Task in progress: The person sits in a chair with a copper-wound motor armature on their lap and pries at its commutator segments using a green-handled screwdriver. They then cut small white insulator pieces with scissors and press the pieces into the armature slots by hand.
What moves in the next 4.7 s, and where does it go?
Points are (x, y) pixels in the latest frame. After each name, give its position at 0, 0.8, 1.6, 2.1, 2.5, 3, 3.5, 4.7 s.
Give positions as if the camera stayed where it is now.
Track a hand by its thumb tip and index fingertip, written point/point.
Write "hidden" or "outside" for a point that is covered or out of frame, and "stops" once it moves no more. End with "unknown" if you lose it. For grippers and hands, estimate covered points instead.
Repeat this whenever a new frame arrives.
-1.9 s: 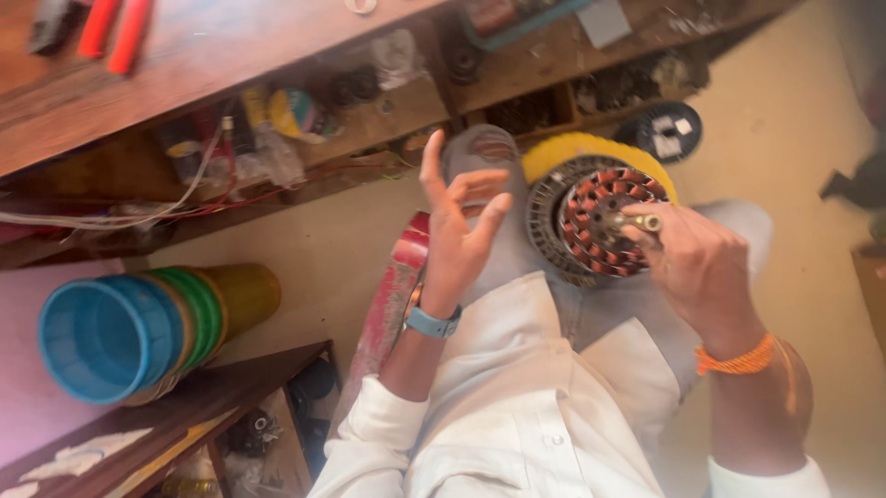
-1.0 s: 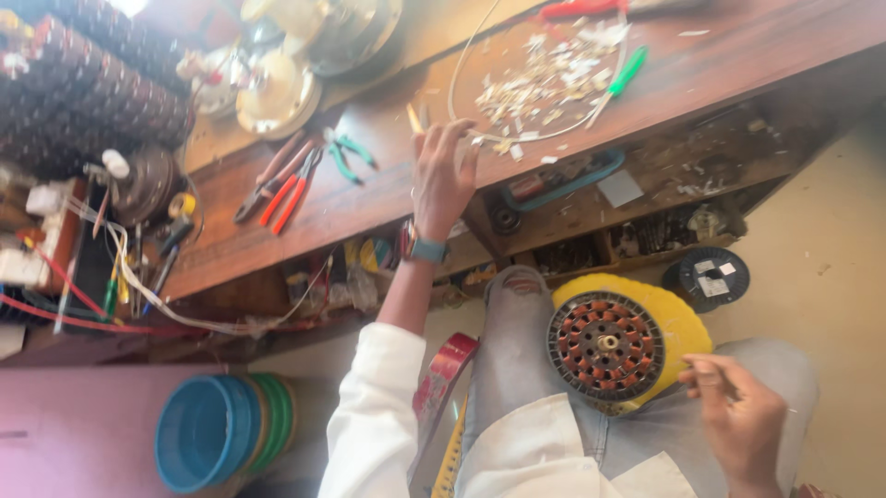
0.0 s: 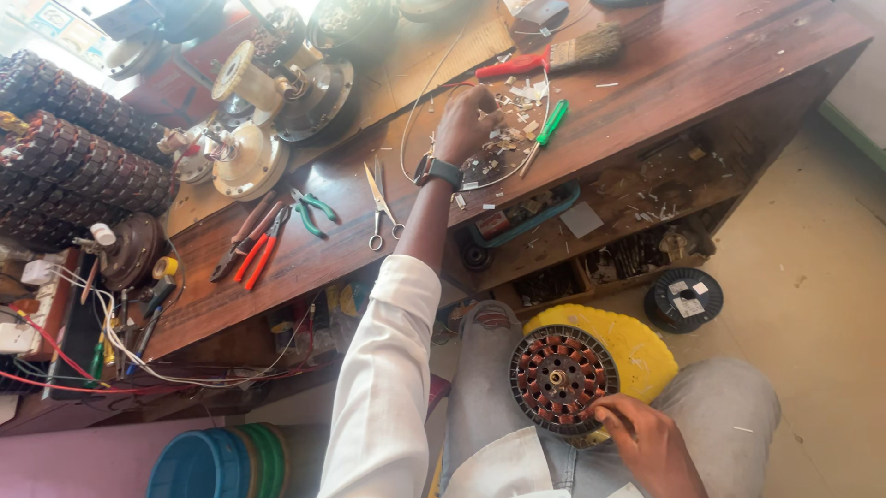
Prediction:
steel scissors: (381, 208) (381, 208) (381, 208) (381, 208) (381, 208) (381, 208) (450, 205) (495, 385)
small white insulator paper piece: hidden (539, 90) (569, 95) (492, 79) (376, 240) (428, 284) (455, 289) (462, 324)
left hand: (519, 101)/(508, 90) (519, 87)/(550, 65) (574, 88)/(603, 70) (472, 80)/(489, 65) (368, 250)/(371, 237) (418, 290)/(419, 278) (445, 297)/(451, 288) (451, 321)/(460, 321)
right hand: (598, 409)/(598, 400) (603, 407)/(605, 401) (603, 415)/(601, 406) (630, 417)/(628, 404) (622, 376)/(617, 367) (413, 231)/(397, 219) (487, 235)/(483, 203) (512, 455)/(516, 428)

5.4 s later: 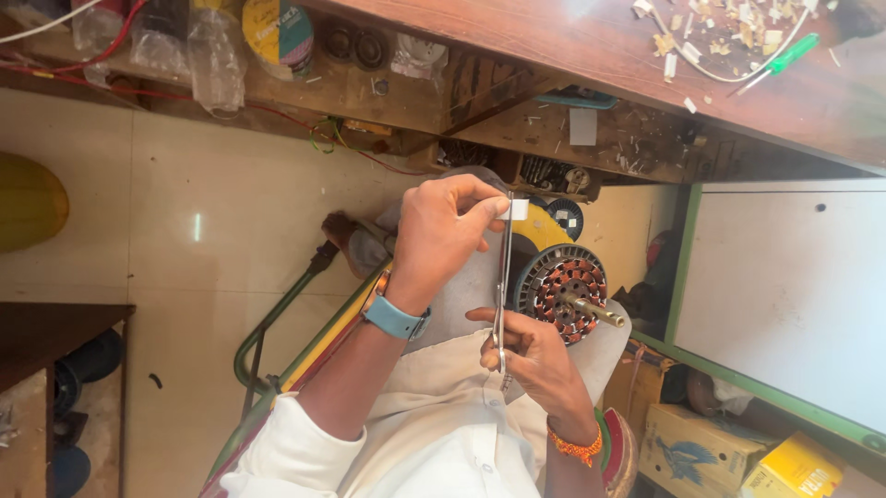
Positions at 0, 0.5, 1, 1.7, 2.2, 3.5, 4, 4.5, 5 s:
steel scissors: (503, 288) (500, 290) (510, 244) (475, 45) outside hidden hidden outside outside
small white insulator paper piece: (509, 209) (499, 203) (528, 154) outside (461, 9) (524, 366) (517, 361) (497, 257) (517, 254)
left hand: (499, 198)/(503, 200) (492, 190)/(496, 193) (519, 139)/(519, 144) outside (466, 0)/outside (508, 323)/(534, 300) (516, 359)/(532, 330) (495, 254)/(494, 252) (510, 247)/(516, 243)
right hand: (485, 359)/(469, 320) (483, 347)/(470, 324) (486, 312)/(473, 291) (452, 105)/(439, 106) (508, 16)/(558, 3) (531, 372)/(533, 370) (531, 361)/(531, 359) (545, 294)/(539, 286) (527, 27)/outside

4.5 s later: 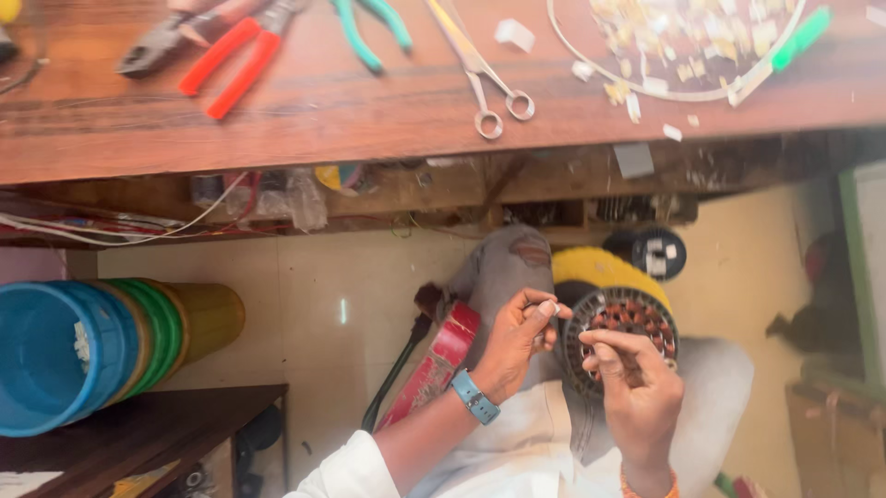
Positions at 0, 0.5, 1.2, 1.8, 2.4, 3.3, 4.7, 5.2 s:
steel scissors: (475, 64) (491, 61) (551, 297) (540, 332) (587, 268) hidden hidden hidden
small white insulator paper piece: (556, 307) (574, 302) (520, 264) (522, 283) (514, 251) (527, 276) (576, 382) (626, 423)
left hand: (552, 305)/(555, 302) (564, 296)/(573, 291) (510, 262)/(515, 258) (518, 276)/(521, 277) (505, 250)/(509, 249) (512, 275)/(524, 274) (568, 387)/(576, 368) (596, 421)/(604, 373)
right hand: (601, 341)/(595, 332) (504, 111)/(525, 73) (545, 371)/(526, 329) (550, 403)/(521, 368) (584, 338)/(566, 304) (540, 280)/(530, 265) (588, 383)/(583, 382) (644, 427)/(646, 424)

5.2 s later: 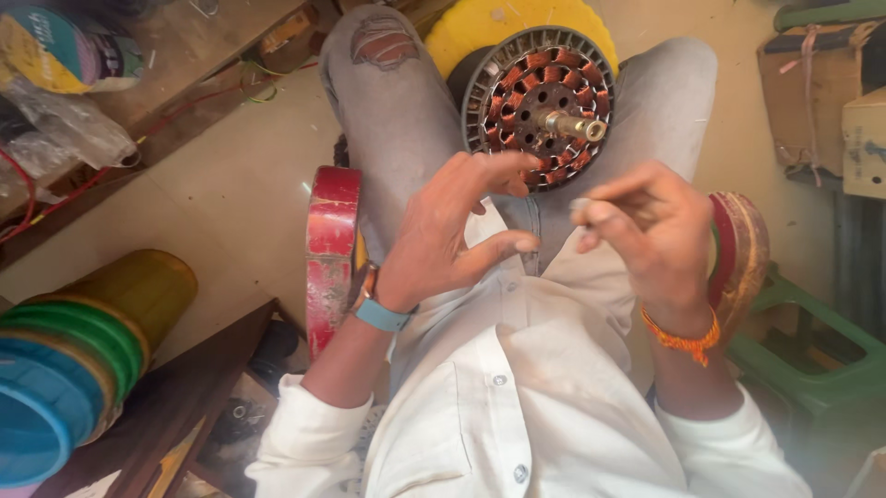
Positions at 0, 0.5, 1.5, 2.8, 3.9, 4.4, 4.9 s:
copper-wound motor armature with shaft: (545, 118) (545, 118) (511, 117) (546, 118) (575, 120) (570, 127) (575, 119)
round black slotted motor housing: (537, 108) (537, 108) (537, 108) (537, 108) (562, 108) stops
small white insulator paper piece: (577, 206) (581, 167) (642, 169) (561, 178) (597, 182) (600, 180) (603, 177)
left hand: (531, 237)/(524, 175) (530, 213)/(523, 191) (502, 172)/(539, 148) (515, 194)/(543, 168) (540, 121)/(494, 55) (537, 140)/(469, 86) (546, 128)/(484, 90)
right hand: (596, 202)/(599, 196) (591, 173)/(598, 169) (653, 174)/(654, 178) (566, 184)/(575, 174) (603, 185)/(605, 182) (597, 188)/(605, 181) (611, 179)/(605, 171)

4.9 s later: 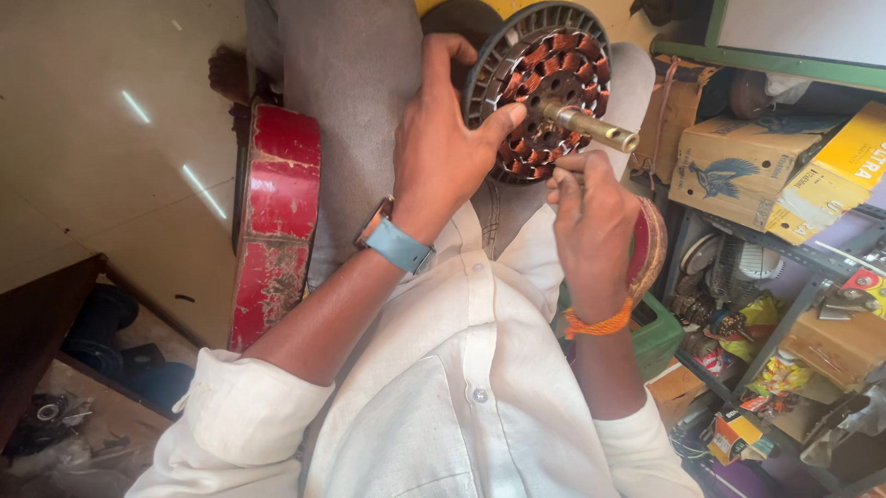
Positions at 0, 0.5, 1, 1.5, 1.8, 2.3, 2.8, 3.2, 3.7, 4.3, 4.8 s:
copper-wound motor armature with shaft: (551, 107) (554, 103) (547, 103) (541, 107) (544, 103) (544, 105) (519, 73) (494, 64) (515, 68) (538, 92) (509, 100)
round black slotted motor housing: (537, 91) (540, 95) (535, 95) (529, 98) (532, 96) (530, 95) (511, 63) (497, 51) (534, 60) stops
small white insulator paper piece: (556, 169) (559, 167) (555, 168) (549, 168) (552, 165) (532, 171) hidden hidden hidden hidden hidden
thin copper wire strand: hidden hidden hidden hidden hidden hidden (553, 165) (551, 162) (553, 169) (548, 128) (563, 88)
left hand: (519, 108)/(464, 49) (522, 112)/(453, 13) (517, 115)/(445, 8) (503, 116)/(434, 17) (507, 101)/(436, 5) (503, 115)/(435, 7) (473, 89)/outside (459, 81)/outside (479, 144)/(491, 130) (577, 72)/(577, 43) outside
right hand: (566, 174)/(563, 164) (571, 164)/(566, 148) (568, 166)/(573, 147) (559, 166)/(563, 142) (563, 162)/(566, 134) (539, 177)/(549, 158) (615, 198)/(597, 196) (629, 203)/(607, 207) (641, 202)/(616, 198) (547, 151)/(558, 121) (593, 86)/(570, 82)

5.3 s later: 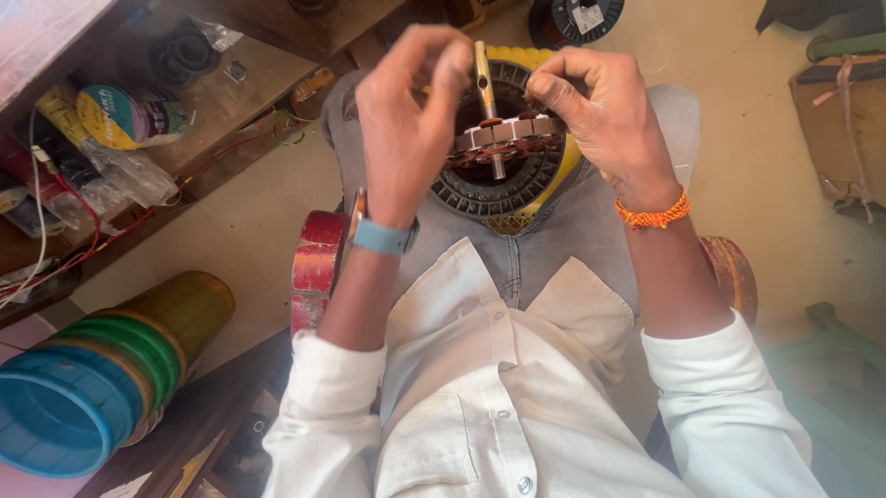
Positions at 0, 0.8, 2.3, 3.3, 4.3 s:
copper-wound motor armature with shaft: (498, 136) (500, 134) (488, 129) (478, 130) (478, 129)
thin copper wire strand: (525, 100) (525, 88) (519, 104) (508, 102) (501, 98)
left hand: (474, 37)/(465, 27) (503, 167)/(515, 89) (498, 156)/(503, 112) (473, 155)/(460, 53) (480, 157)/(480, 68)
right hand: (525, 75)/(529, 94) (534, 57)/(532, 81) (540, 98)/(518, 92) (516, 104)/(508, 107) (503, 97)/(496, 101)

